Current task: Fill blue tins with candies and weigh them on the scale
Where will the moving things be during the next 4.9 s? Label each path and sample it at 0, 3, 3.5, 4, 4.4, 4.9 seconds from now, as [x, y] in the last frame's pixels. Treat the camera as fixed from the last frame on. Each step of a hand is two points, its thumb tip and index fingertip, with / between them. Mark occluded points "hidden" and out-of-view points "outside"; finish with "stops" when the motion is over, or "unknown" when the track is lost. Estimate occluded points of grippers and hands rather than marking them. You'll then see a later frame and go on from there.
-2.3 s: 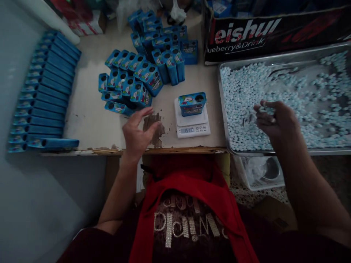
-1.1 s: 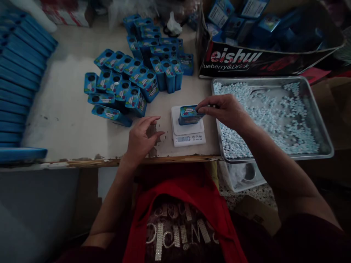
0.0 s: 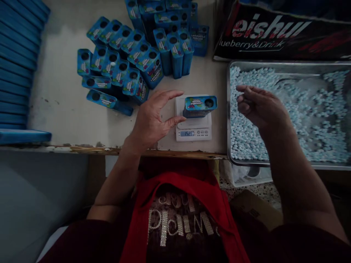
blue candy tin: [200, 106] hidden [18, 130] stops
blue candy tin: [186, 51] [196, 106] stops
right hand: [240, 88]/[237, 91] [216, 98]/[219, 99] [234, 137]/[233, 118] [276, 109]/[281, 115] [263, 114]/[275, 119] [237, 87]/[245, 86]

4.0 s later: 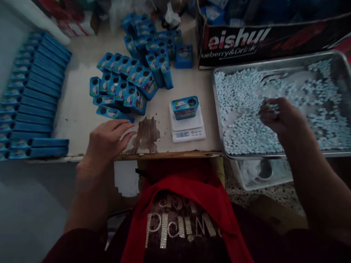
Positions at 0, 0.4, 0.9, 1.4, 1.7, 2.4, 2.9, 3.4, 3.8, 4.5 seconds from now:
blue candy tin: [185, 107] [185, 107] [185, 107] [185, 108] [185, 109] [233, 90] [229, 97] [183, 109] [186, 109] [186, 109]
left hand: [135, 131]/[137, 127] [153, 128]/[155, 122] [174, 121]/[164, 104] [191, 114]/[182, 103] [189, 113]/[181, 103] [231, 101]/[240, 103] [223, 100]/[224, 89] [188, 115]/[178, 102] [158, 115]/[152, 106] [145, 114]/[137, 102]
right hand: [262, 104]/[268, 109] [249, 109]/[262, 113] [214, 89]/[220, 87] [232, 116]/[237, 112] [231, 114]/[233, 112] unknown

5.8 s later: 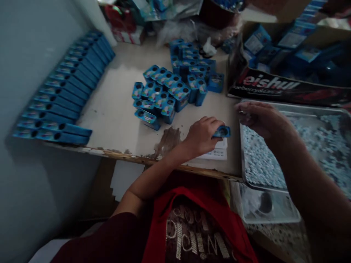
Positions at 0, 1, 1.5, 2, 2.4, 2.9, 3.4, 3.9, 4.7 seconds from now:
blue candy tin: [219, 132] [86, 121] [83, 121] [79, 122] [76, 122] stops
blue candy tin: [147, 118] [151, 124] [214, 128] [217, 130] stops
left hand: [216, 137]/[219, 126] [83, 122]/[83, 111] unknown
right hand: [235, 108]/[235, 110] [160, 117]/[163, 120] [220, 132]/[223, 133] [266, 134]/[274, 138] [254, 129]/[257, 127] [227, 126]/[224, 125] [227, 128]/[219, 122] [269, 117]/[274, 116] [245, 132]/[245, 128]

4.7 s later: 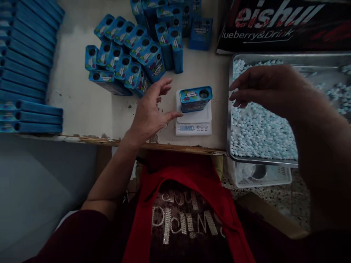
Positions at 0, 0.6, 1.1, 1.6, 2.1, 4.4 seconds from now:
blue candy tin: [195, 99] [206, 98] [217, 94] [173, 82] [16, 71] [38, 94]
blue candy tin: [109, 81] [109, 81] [109, 81] [109, 81] [109, 83] [196, 98]
left hand: [185, 118]/[171, 81] [200, 103]/[208, 89] [206, 97]/[215, 88] [185, 95]/[175, 80] [41, 76]/[21, 61] [158, 113]/[161, 104]
right hand: [231, 98]/[230, 92] [233, 88]/[236, 78] [227, 92]/[227, 91] [250, 96]/[250, 90] [100, 82]/[109, 82] [265, 105]/[274, 106]

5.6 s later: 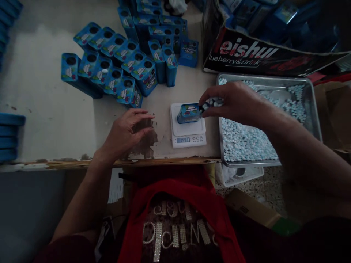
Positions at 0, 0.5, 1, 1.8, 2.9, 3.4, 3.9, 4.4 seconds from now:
blue candy tin: [189, 113] [189, 113] [189, 113] [214, 113] [192, 113] [194, 113] [194, 113] [192, 112]
left hand: [152, 126]/[154, 118] [156, 125]/[154, 114] [176, 124]/[170, 100] [208, 114]/[212, 105] [194, 118]/[182, 104] [182, 121]/[168, 98] [206, 124]/[200, 92] [195, 124]/[190, 101]
right hand: [201, 116]/[199, 109] [241, 97]/[251, 99] unknown

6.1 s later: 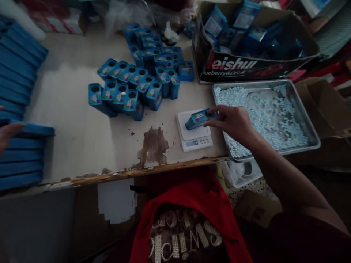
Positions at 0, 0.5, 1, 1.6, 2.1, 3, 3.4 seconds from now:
blue candy tin: [201, 118] [199, 118] [199, 118] [238, 106] [237, 110] [244, 109] [210, 109]
right hand: [207, 117]/[210, 113] [231, 129]/[233, 120] [243, 116]/[243, 119] [238, 109]/[235, 113] [236, 113]/[236, 114] [241, 109]/[239, 111] [240, 116]/[241, 113]

